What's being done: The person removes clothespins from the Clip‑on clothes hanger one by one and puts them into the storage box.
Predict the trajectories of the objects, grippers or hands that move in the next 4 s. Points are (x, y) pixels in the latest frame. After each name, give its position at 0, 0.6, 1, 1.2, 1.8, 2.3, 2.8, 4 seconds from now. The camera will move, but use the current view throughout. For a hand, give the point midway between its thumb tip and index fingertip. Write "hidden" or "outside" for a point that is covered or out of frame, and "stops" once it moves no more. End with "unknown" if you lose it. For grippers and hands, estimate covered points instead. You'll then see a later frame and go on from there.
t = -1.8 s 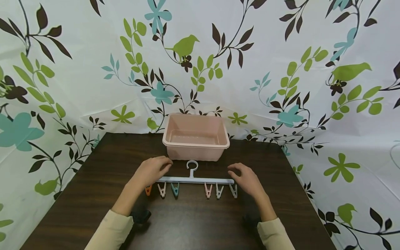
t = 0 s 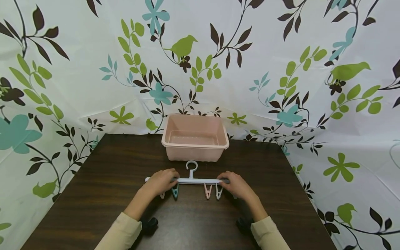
light blue clip hanger: (191, 181) (191, 181) (191, 181) (192, 181) (192, 182) (194, 180) (195, 178) (194, 170)
pale blue clothespin: (219, 193) (219, 193) (219, 193) (219, 193) (220, 194) (222, 192) (222, 186) (221, 175)
pink clothespin: (208, 192) (208, 192) (208, 192) (208, 192) (209, 194) (210, 192) (210, 187) (209, 176)
left hand: (176, 184) (175, 184) (175, 184) (176, 185) (175, 185) (178, 185) (179, 184) (181, 175)
right hand: (216, 185) (217, 185) (217, 184) (217, 185) (218, 185) (221, 182) (223, 180) (224, 172)

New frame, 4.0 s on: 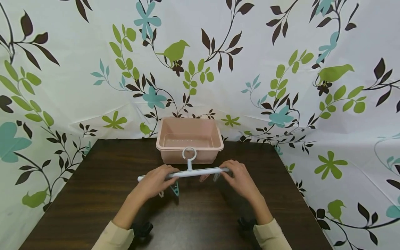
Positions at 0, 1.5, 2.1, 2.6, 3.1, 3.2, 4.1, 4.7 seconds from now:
light blue clip hanger: (189, 173) (189, 157) (189, 154) (185, 152) stops
pale grey clothespin: hidden (233, 158) (233, 160) (234, 158) (236, 153) (237, 153) (239, 151) (240, 150)
pale blue clothespin: (216, 177) (217, 159) (217, 156) (216, 154) (217, 151) stops
pink clothespin: (204, 178) (206, 161) (204, 158) (200, 156) stops
left hand: (176, 178) (176, 162) (176, 158) (172, 157) stops
right hand: (219, 173) (236, 154) (233, 160) (233, 159) (235, 155) (235, 155) (237, 153) (238, 151)

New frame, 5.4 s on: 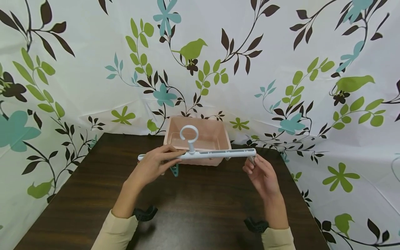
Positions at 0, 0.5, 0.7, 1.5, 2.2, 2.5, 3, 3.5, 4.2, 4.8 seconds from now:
light blue clip hanger: (193, 155) (192, 155) (192, 154) (188, 151) (184, 149) (182, 148) (183, 148) (183, 147) (180, 146) (177, 144)
pale grey clothespin: (252, 160) (251, 161) (251, 160) (242, 153) (226, 136) (220, 132) (216, 128) hidden hidden hidden
pale blue clothespin: (227, 159) (226, 165) (227, 164) (223, 159) (221, 155) (218, 155) (218, 154) (217, 154) (214, 151) (211, 148)
pink clothespin: (211, 160) (210, 165) (211, 164) (208, 159) (204, 157) (202, 157) (201, 156) (201, 156) (198, 154) (195, 151)
left hand: (179, 160) (178, 160) (178, 160) (174, 157) (171, 155) (169, 155) (169, 155) (168, 154) (166, 152) (163, 151)
right hand: (253, 160) (252, 161) (252, 160) (241, 154) (223, 138) (218, 134) (213, 129) (213, 128) (214, 133) (211, 145)

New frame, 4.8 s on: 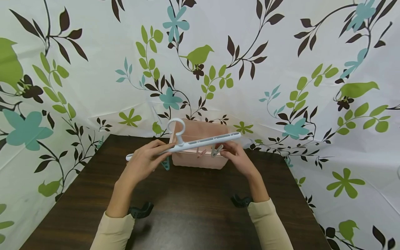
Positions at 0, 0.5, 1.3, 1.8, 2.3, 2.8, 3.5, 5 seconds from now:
pale blue clothespin: (216, 151) (217, 150) (220, 150) (221, 150) (223, 148) (225, 148) (229, 151) (231, 148)
right hand: (216, 148) (213, 154) (215, 153) (216, 153) (220, 150) (223, 149) (228, 153) (231, 149)

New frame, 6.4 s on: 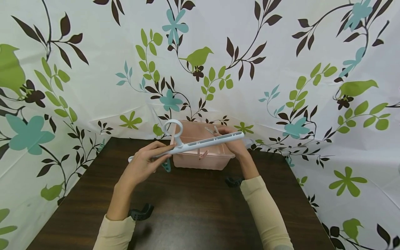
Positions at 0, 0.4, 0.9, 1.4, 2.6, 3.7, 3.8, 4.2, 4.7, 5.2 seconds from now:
pink clothespin: (202, 155) (202, 154) (202, 156) (204, 155) (199, 151) (203, 152) (204, 151) (205, 150) (207, 150) (209, 150)
right hand: (213, 132) (211, 134) (211, 132) (209, 133) (205, 148) (200, 156) (200, 155) (203, 153) (205, 150) (208, 148)

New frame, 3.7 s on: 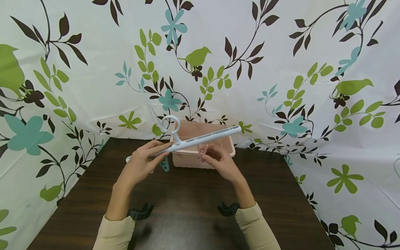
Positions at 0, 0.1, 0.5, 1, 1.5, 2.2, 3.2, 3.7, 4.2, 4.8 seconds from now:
pink clothespin: (202, 151) (203, 151) (205, 149) (207, 149) (208, 149) (209, 148) stops
right hand: (199, 155) (200, 154) (202, 152) (205, 149) (207, 147) (209, 149) (207, 143) (206, 144) (210, 148) (211, 142)

